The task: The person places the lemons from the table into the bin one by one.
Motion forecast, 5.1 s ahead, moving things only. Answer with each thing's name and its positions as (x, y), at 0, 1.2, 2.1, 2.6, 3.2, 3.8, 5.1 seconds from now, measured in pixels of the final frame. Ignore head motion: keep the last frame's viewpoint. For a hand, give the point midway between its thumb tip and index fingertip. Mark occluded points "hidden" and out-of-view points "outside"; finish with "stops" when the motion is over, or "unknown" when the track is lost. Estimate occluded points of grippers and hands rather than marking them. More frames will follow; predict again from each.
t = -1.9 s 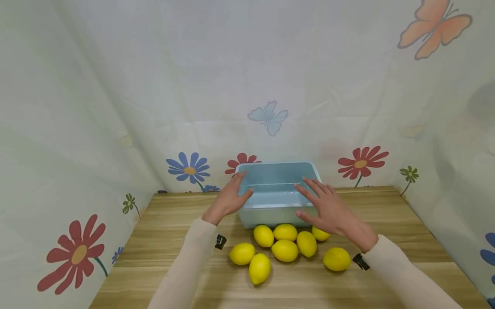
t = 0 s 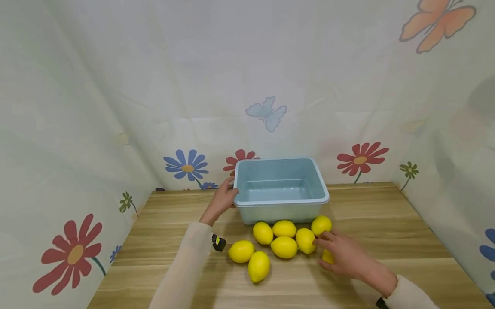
yellow lemon: (331, 257) (330, 261) (323, 231) (314, 210) (297, 187) (284, 163) (281, 170)
right hand: (309, 250) (314, 259) (309, 231) (301, 209) (287, 186) (279, 166) (275, 173)

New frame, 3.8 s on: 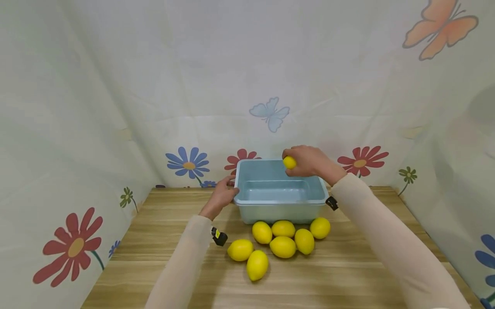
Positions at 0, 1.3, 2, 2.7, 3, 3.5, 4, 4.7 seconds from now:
yellow lemon: (291, 162) (289, 171) (274, 199) stops
right hand: (280, 166) (276, 173) (275, 169) (280, 174) (282, 183) (287, 205) (287, 225) (290, 239)

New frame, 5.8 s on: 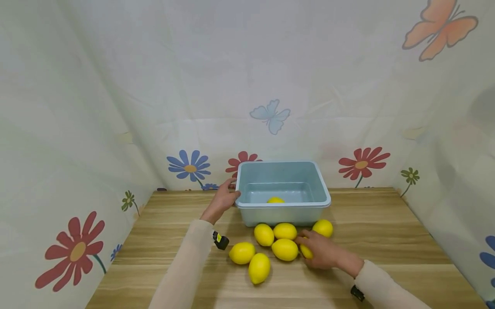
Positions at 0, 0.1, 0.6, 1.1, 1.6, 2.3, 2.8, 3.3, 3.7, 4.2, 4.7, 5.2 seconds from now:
yellow lemon: (307, 251) (308, 250) (309, 243) (310, 229) (310, 209) (300, 181) (290, 168) (286, 163) (283, 163) (280, 169) (283, 170) (288, 192)
right hand: (292, 249) (293, 249) (297, 244) (296, 230) (294, 210) (286, 183) (277, 170) (274, 167) (272, 168) (271, 173) (275, 173) (275, 169)

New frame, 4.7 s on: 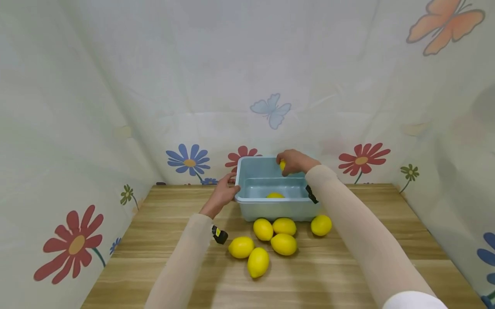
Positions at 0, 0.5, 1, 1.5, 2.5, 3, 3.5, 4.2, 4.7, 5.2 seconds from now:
yellow lemon: (284, 166) (289, 188) stops
yellow lemon: (321, 225) (321, 225) (321, 225) (321, 225) (321, 225) (321, 225) (321, 225) (321, 234) stops
right hand: (275, 169) (275, 164) (277, 165) (281, 172) (305, 211) (312, 225) (312, 228) (310, 232) stops

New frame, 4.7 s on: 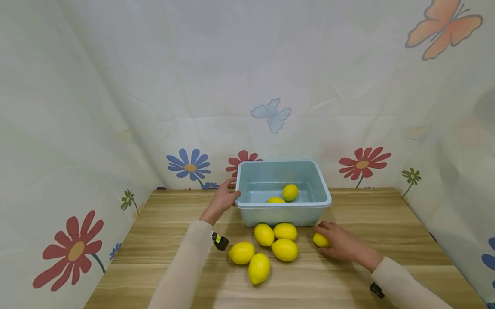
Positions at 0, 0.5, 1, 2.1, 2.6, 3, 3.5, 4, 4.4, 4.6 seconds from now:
yellow lemon: (322, 239) (323, 239) (320, 236) (311, 184) (302, 166) (294, 159) (291, 160) (296, 172) (297, 180) (298, 200)
right hand: (309, 237) (309, 239) (306, 237) (297, 187) (291, 169) (284, 163) (281, 165) (282, 175) (284, 179) (284, 179)

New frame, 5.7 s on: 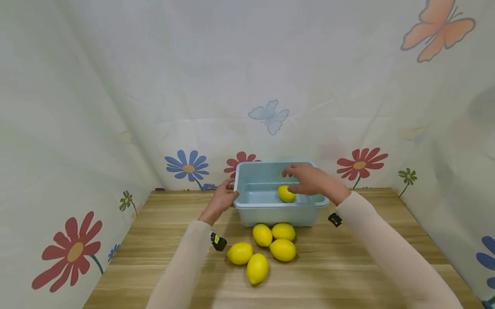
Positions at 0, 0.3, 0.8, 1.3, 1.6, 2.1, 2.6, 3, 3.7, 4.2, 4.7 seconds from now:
yellow lemon: (283, 251) (283, 251) (283, 251) (283, 251) (283, 251) (283, 251) (282, 261) (281, 262) (284, 258) (287, 242) (295, 216)
right hand: (280, 184) (281, 189) (277, 212) (272, 235) (272, 245) (270, 254) (270, 259) (270, 262) (274, 257) (276, 241) (282, 216)

